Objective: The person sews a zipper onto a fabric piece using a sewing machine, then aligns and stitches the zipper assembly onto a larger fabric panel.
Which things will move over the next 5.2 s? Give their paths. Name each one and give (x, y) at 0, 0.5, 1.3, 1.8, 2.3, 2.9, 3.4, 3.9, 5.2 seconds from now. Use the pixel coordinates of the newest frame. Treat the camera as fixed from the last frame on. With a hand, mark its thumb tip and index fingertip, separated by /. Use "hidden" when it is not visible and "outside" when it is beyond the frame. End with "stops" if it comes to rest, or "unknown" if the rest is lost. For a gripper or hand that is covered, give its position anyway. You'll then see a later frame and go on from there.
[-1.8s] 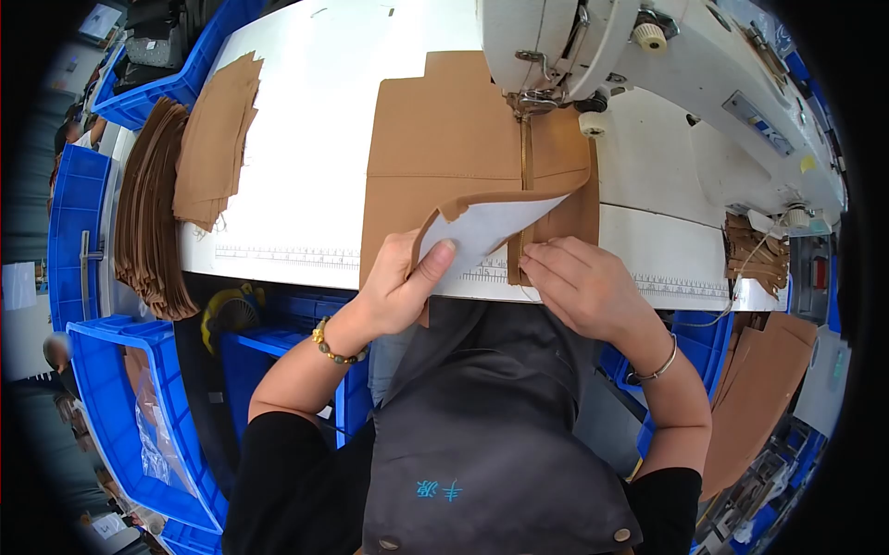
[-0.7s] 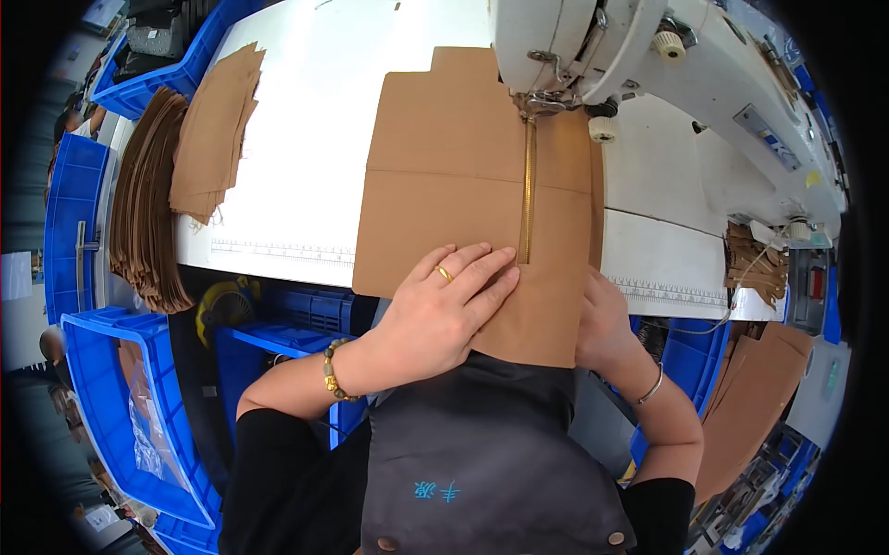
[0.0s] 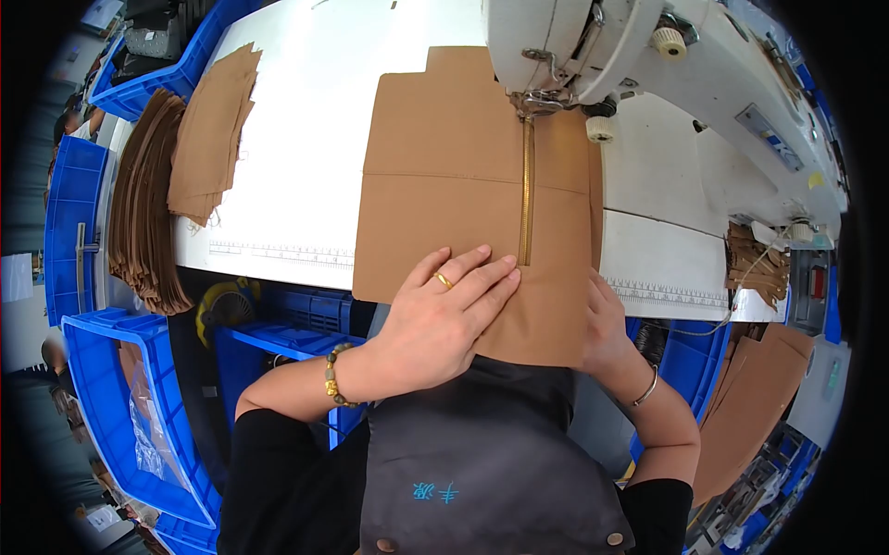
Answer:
brown fabric panel with brass zipper: (481, 204) (479, 206) (483, 195) (475, 187) (476, 188) (475, 185) (474, 182) (476, 183) (479, 142)
left hand: (462, 317)/(513, 272) (498, 345)/(514, 278) (510, 279)/(523, 175) (506, 289)/(509, 178) (505, 289)/(515, 178) (503, 284)/(515, 177) (503, 283)/(514, 176) (506, 282)/(514, 178) (513, 224)/(515, 143)
right hand: (542, 317)/(535, 279) (588, 306)/(595, 297) (524, 313)/(526, 277) (528, 231)/(525, 162) (535, 244)/(527, 171) (538, 246)/(526, 170) (535, 239)/(539, 125) (537, 252)/(535, 178) (538, 230)/(535, 158)

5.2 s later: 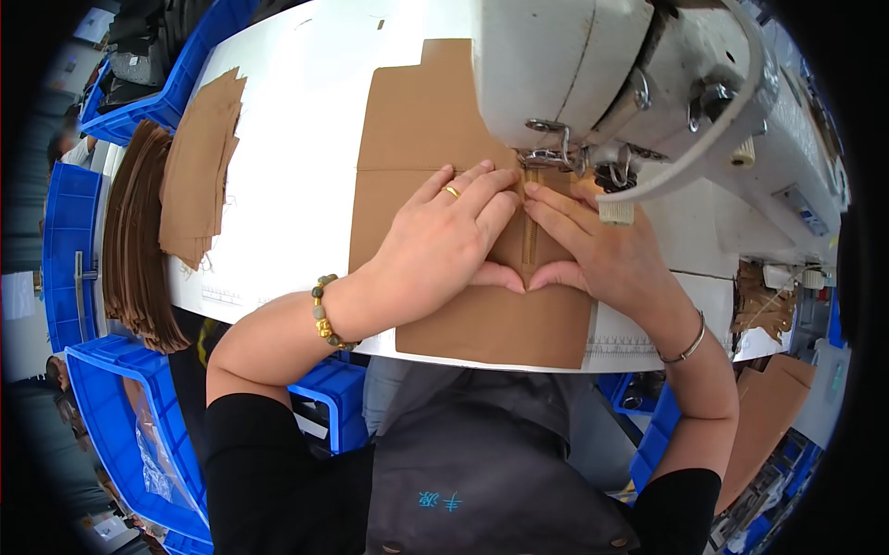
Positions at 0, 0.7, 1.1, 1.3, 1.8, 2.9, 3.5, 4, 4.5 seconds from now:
brown fabric panel with brass zipper: (475, 191) (476, 190) (470, 170) (471, 166) (470, 165) (470, 165) (469, 130) (466, 121) (466, 117)
left hand: (511, 282)/(514, 195) (510, 280)/(520, 198) (511, 259)/(512, 179) (508, 258)/(513, 185) (510, 266)/(517, 213) (508, 284)/(515, 223) (511, 249)/(515, 187) stops
right hand: (537, 287)/(536, 209) (537, 301)/(536, 233) (538, 283)/(533, 216) (539, 283)/(534, 218) (543, 283)/(538, 222) (538, 299)/(538, 237) (545, 257)/(540, 199) (543, 250)/(541, 193) (553, 212)/(552, 192)

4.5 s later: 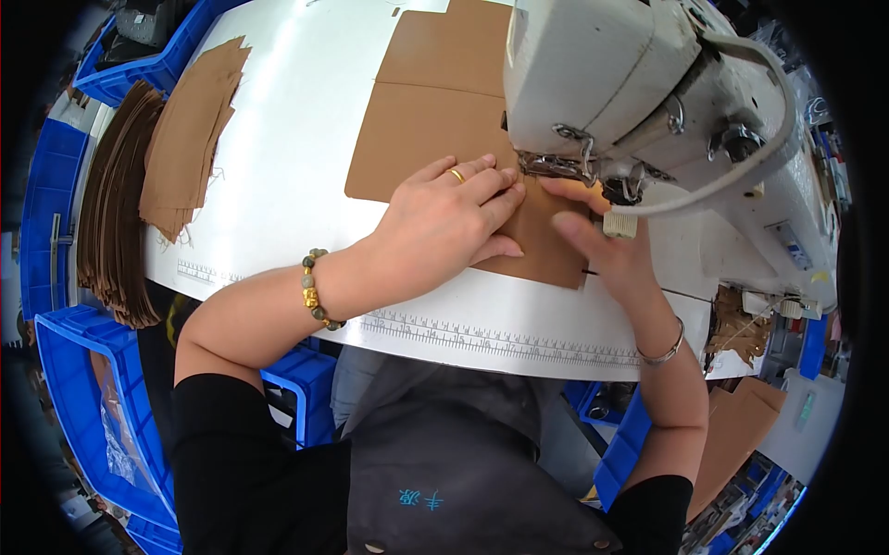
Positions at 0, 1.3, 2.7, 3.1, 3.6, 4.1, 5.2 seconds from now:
brown fabric panel with brass zipper: (475, 115) (472, 114) (477, 118) (475, 116) (478, 106) (477, 104) (619, 204)
left hand: (506, 247)/(519, 187) (500, 193)/(507, 172) (512, 267)/(519, 197) (506, 254)/(519, 192) (506, 245)/(520, 180) (508, 246)/(521, 181) (502, 226)/(511, 180)
right hand: (551, 219)/(550, 200) (527, 249)/(531, 214) (538, 249)/(552, 211) (534, 251)/(537, 197) (531, 248)/(538, 198) (534, 245)/(536, 192) (522, 268)/(543, 245)

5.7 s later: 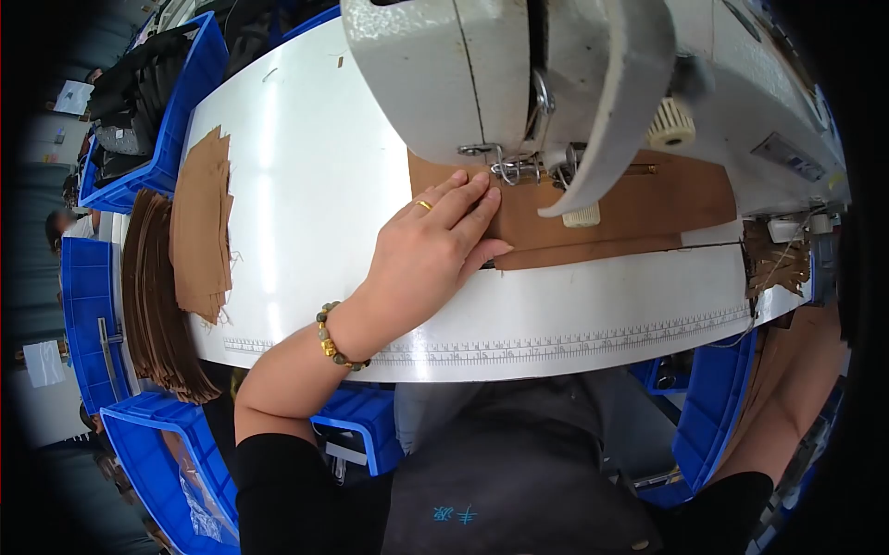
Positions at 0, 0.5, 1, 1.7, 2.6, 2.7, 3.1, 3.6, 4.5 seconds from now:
brown fabric panel with brass zipper: (611, 187) (619, 184) (614, 183) (595, 183) (598, 180) (598, 180) (606, 181) (604, 179) (655, 208)
left hand: (495, 244)/(490, 195) (502, 249)/(491, 196) (499, 244)/(491, 195) (493, 248)/(486, 205) (497, 259)/(498, 191) (498, 258)/(496, 195) (479, 249)/(497, 218) (471, 245)/(498, 213) (572, 237)/(612, 190)

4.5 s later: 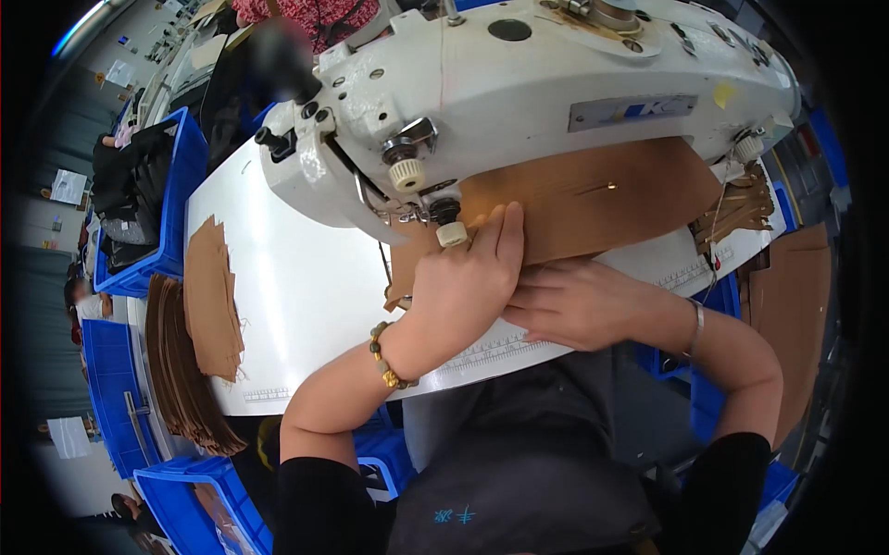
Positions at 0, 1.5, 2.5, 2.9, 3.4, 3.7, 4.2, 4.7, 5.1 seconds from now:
brown fabric panel with brass zipper: (556, 205) (490, 193) (472, 200) (463, 204) (459, 206) (452, 209) (488, 200) (496, 195) (496, 192)
left hand: (489, 252)/(509, 204) (400, 266)/(414, 249) (393, 266)/(402, 245) (396, 278)/(398, 252) (399, 273)/(401, 243) (358, 224)/(357, 203) (431, 295)/(425, 254) (434, 270)/(429, 230) (436, 269)/(428, 231)
right hand: (536, 322)/(519, 308) (466, 256)/(443, 240) (476, 256)/(445, 233) (477, 254)/(443, 235) (472, 250)/(446, 242) (449, 288)/(437, 247) (469, 273)/(448, 236) (475, 251)/(489, 210) (481, 244)/(481, 204)

